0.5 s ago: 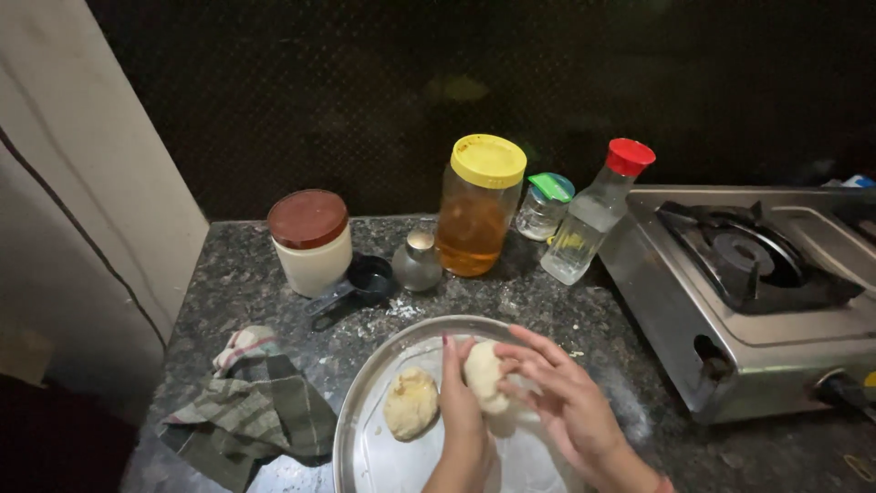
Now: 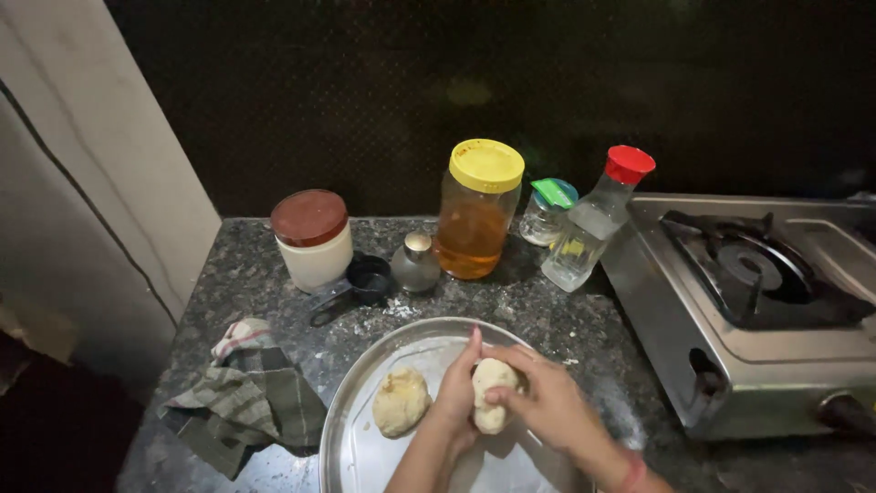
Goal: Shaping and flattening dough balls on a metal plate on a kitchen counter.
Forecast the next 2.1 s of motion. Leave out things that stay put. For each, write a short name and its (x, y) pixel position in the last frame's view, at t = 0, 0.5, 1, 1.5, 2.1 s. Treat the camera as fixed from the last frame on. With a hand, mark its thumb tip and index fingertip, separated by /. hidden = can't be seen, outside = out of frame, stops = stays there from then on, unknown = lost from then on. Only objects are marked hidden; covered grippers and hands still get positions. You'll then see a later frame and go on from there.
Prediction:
pale dough ball: (493, 393) (503, 413) (506, 379) (505, 386) (509, 396)
left hand: (475, 331)/(513, 357) (450, 348)/(482, 345) (449, 353)/(481, 345) (475, 356)/(496, 341) (456, 355)/(488, 340)
right hand: (490, 394)/(486, 355) (507, 392)/(499, 375) (507, 380)/(491, 354) (513, 384)/(495, 355) (508, 400)/(500, 367)

